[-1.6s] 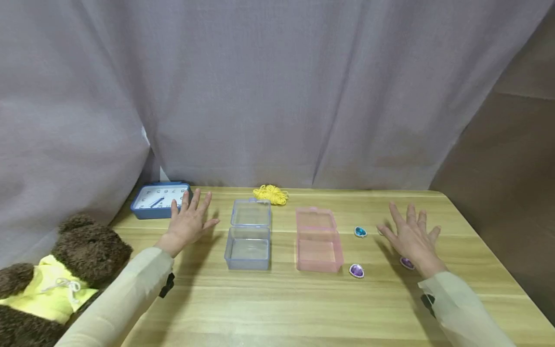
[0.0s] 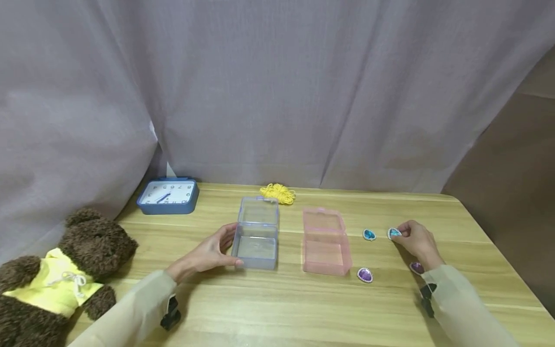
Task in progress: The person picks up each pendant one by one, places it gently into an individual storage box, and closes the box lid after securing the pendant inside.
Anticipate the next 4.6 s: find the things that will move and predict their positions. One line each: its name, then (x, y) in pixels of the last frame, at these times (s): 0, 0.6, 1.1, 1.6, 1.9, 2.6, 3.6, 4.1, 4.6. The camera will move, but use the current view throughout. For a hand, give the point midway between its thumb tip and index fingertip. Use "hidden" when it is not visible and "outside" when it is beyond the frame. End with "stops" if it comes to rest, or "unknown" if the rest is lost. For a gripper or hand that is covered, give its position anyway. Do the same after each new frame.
blue gem pendant: (394, 233) (386, 214) (280, 219) (245, 240) (243, 254) stops
right hand: (404, 234) (391, 213) (293, 216) (256, 237) (255, 249) (254, 250) (377, 219) (376, 231) (380, 232)

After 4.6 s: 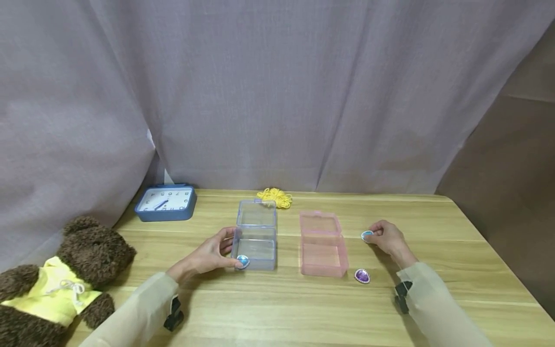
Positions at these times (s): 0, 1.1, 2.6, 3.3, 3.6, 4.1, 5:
blue gem pendant: (368, 235) (256, 230) (242, 246) stops
left hand: (251, 245) (251, 244) (251, 244) (251, 244) (246, 241) (284, 236) (314, 249)
right hand: (376, 233) (266, 227) (254, 243) (256, 240) (282, 222) (353, 222) (414, 249)

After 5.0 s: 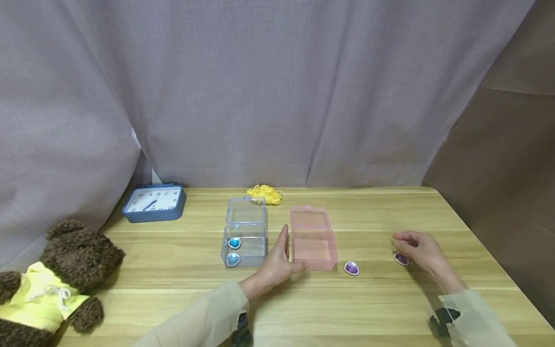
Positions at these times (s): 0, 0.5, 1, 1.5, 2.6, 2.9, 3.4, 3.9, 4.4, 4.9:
purple gem pendant: (401, 259) (401, 259) (382, 242) (313, 236) (297, 257) stops
purple gem pendant: (351, 268) (351, 268) (351, 268) (351, 268) (351, 268) (351, 268) (351, 268) (351, 268) (352, 268) (355, 240)
right hand: (401, 241) (410, 254) (390, 239) (322, 231) (311, 254) (310, 247) (350, 233) (356, 262) (356, 265) (359, 236)

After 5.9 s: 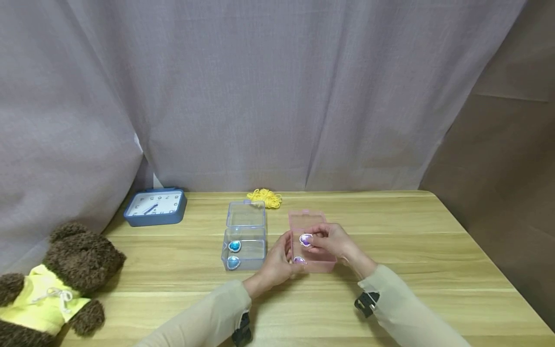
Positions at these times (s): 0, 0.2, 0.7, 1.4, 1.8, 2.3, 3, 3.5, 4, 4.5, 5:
purple gem pendant: (306, 240) (304, 242) (298, 248) stops
left hand: (307, 248) (308, 248) (308, 248) (308, 248) (307, 249) (307, 249) (307, 249) (307, 248) (308, 241) (306, 239) (294, 224)
right hand: (316, 236) (313, 239) (309, 245) (311, 247) (318, 238) (344, 215) (341, 206) (342, 240) (342, 242) (343, 242) (347, 220)

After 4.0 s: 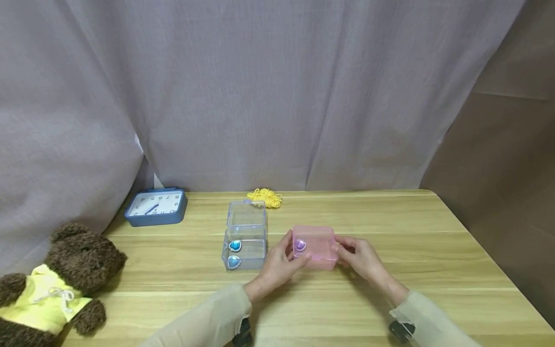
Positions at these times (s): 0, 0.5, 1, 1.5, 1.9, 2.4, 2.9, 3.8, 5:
left hand: (308, 241) (306, 239) (294, 224) (235, 240) (239, 248) (240, 247) (240, 247) (237, 239) (239, 238)
right hand: (342, 241) (343, 242) (347, 220) (290, 202) (278, 208) (277, 202) (275, 242) (273, 247) (273, 247)

